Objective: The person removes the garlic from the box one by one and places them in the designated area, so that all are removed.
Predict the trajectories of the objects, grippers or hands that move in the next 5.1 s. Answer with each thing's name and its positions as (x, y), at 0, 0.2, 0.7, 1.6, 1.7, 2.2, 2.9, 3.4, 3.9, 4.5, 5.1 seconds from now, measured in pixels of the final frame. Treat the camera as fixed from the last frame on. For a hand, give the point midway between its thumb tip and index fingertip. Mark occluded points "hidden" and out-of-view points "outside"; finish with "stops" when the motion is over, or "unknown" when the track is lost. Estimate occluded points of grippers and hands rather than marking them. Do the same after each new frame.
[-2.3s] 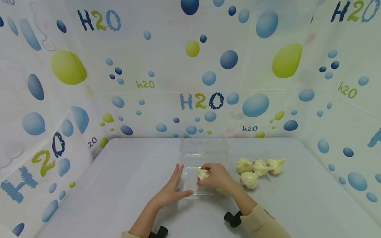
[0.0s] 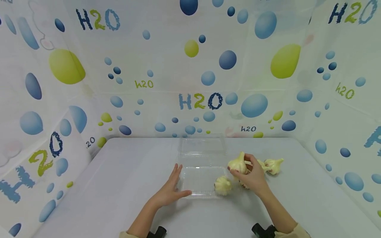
garlic bulb: (238, 165) (241, 166) (253, 167) (276, 167) (277, 168) (276, 173) (269, 180) (266, 180) stops
right hand: (231, 163) (235, 164) (246, 165) (272, 165) (272, 166) (272, 170) (265, 175) (262, 175) (263, 174) (268, 168) (262, 163)

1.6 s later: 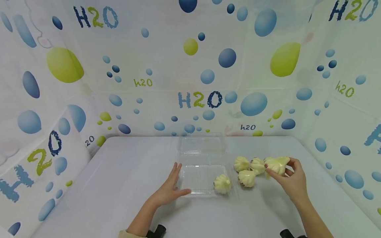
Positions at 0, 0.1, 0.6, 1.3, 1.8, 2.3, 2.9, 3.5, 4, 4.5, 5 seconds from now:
garlic bulb: (276, 166) (276, 167) (275, 171) (268, 178) (265, 179) stops
right hand: (271, 164) (272, 164) (272, 169) (265, 174) (262, 174) (263, 173) (268, 166) (262, 162) (245, 163) (229, 167) (217, 172)

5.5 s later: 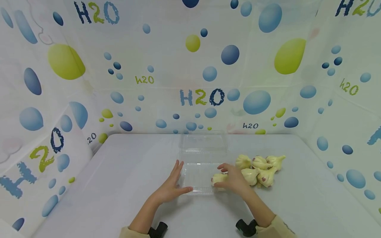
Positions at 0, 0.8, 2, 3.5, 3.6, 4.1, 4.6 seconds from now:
garlic bulb: (220, 180) (213, 178) (224, 168) (259, 165) (262, 165) (277, 164) (289, 167)
right hand: (211, 177) (206, 178) (218, 166) (254, 162) (257, 162) (273, 162) (286, 164)

